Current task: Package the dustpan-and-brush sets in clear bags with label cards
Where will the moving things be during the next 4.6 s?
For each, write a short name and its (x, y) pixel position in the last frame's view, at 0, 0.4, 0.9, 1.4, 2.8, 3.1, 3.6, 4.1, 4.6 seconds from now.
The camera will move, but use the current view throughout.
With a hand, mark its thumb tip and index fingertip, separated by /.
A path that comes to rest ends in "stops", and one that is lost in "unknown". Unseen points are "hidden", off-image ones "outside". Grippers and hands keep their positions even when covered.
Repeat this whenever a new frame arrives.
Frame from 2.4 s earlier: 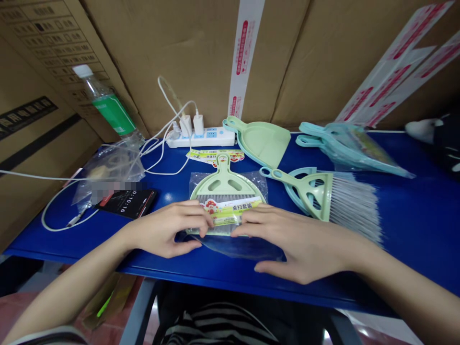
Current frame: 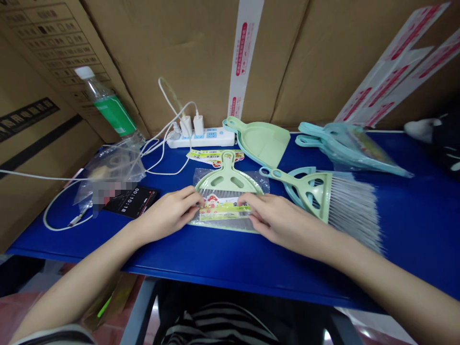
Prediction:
left hand: (198, 206)/(202, 210) (195, 209)/(217, 213) (199, 210)/(219, 213) (188, 211)/(207, 213) (191, 210)/(188, 216) (187, 210)/(188, 214) (186, 211)/(186, 212) (197, 212)/(202, 218) (202, 217)/(221, 215)
right hand: (253, 214)/(240, 212) (261, 209)/(243, 207) (257, 211)/(229, 215) (266, 210)/(248, 221) (264, 209)/(263, 213) (266, 209)/(261, 212) (265, 209)/(257, 208) (248, 212)/(234, 216) (246, 214)/(225, 218)

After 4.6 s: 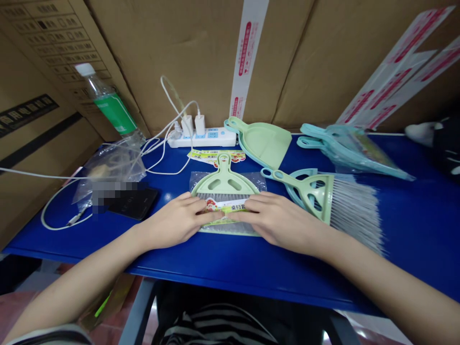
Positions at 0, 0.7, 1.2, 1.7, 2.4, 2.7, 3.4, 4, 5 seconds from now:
left hand: (203, 218)/(222, 216) (197, 213)/(213, 218) (187, 205)/(190, 219) (189, 207)/(185, 212) (187, 212)/(185, 213) (188, 213)/(184, 212) (187, 213)/(183, 213) (187, 214)/(183, 214) (184, 214)/(178, 215)
right hand: (247, 216)/(226, 219) (256, 214)/(242, 224) (264, 210)/(268, 225) (261, 209)/(260, 211) (265, 211)/(255, 206) (265, 210)/(254, 205) (260, 212)/(255, 207) (263, 214)/(256, 208) (265, 214)/(260, 210)

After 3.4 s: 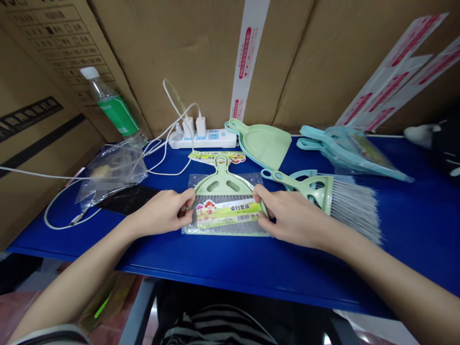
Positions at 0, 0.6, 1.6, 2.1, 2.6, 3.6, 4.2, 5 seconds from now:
right hand: (260, 212)/(255, 208) (263, 214)/(257, 208) (265, 215)/(260, 210) (265, 215)/(264, 213) (264, 216)/(267, 215) stops

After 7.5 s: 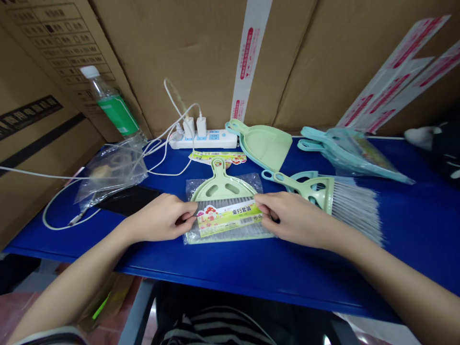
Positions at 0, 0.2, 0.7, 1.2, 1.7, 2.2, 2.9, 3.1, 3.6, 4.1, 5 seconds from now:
green dustpan-and-brush set in clear bag with label card: (225, 206) (225, 206) (225, 206) (225, 206) (225, 206) (225, 206) (226, 206) (226, 206) (225, 206) (226, 206) (222, 195)
right hand: (265, 215)/(271, 216) (266, 215)/(272, 216) (265, 215)/(272, 215) (265, 214)/(271, 216) (265, 214)/(272, 216) (265, 214)/(271, 216) (266, 216)/(271, 216) (267, 217)/(272, 217) (266, 216)/(272, 216) (267, 215)/(273, 216) (254, 188)/(256, 176)

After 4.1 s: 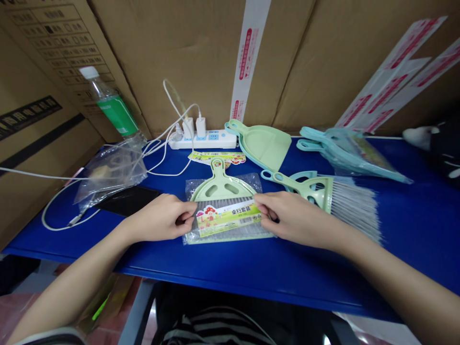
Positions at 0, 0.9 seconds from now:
green dustpan-and-brush set in clear bag with label card: (225, 206) (222, 195)
right hand: (266, 215)/(272, 216) (253, 188)/(255, 176)

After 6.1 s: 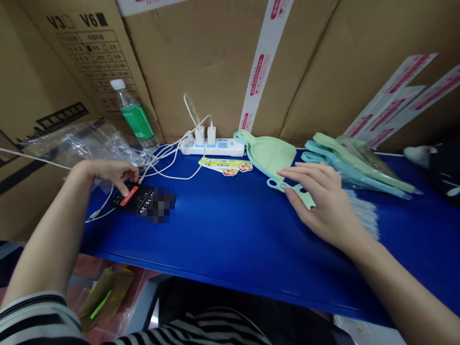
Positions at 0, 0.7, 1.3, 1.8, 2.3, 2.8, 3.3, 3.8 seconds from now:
loose clear plastic bags: (85, 147) (122, 166) stops
left hand: (129, 193)/(134, 183) (154, 203)/(160, 192) (185, 185)/(179, 195) (199, 189)/(191, 199) (198, 191)/(192, 198) (198, 191)/(192, 199) (197, 192)/(191, 198) (199, 193)/(205, 194)
right hand: (286, 186)/(271, 176) (283, 190)/(270, 182) (275, 198)/(258, 192) (272, 203)/(258, 197) (271, 202)/(256, 195) (272, 202)/(258, 194) (272, 202)/(258, 193) (272, 177)/(265, 172)

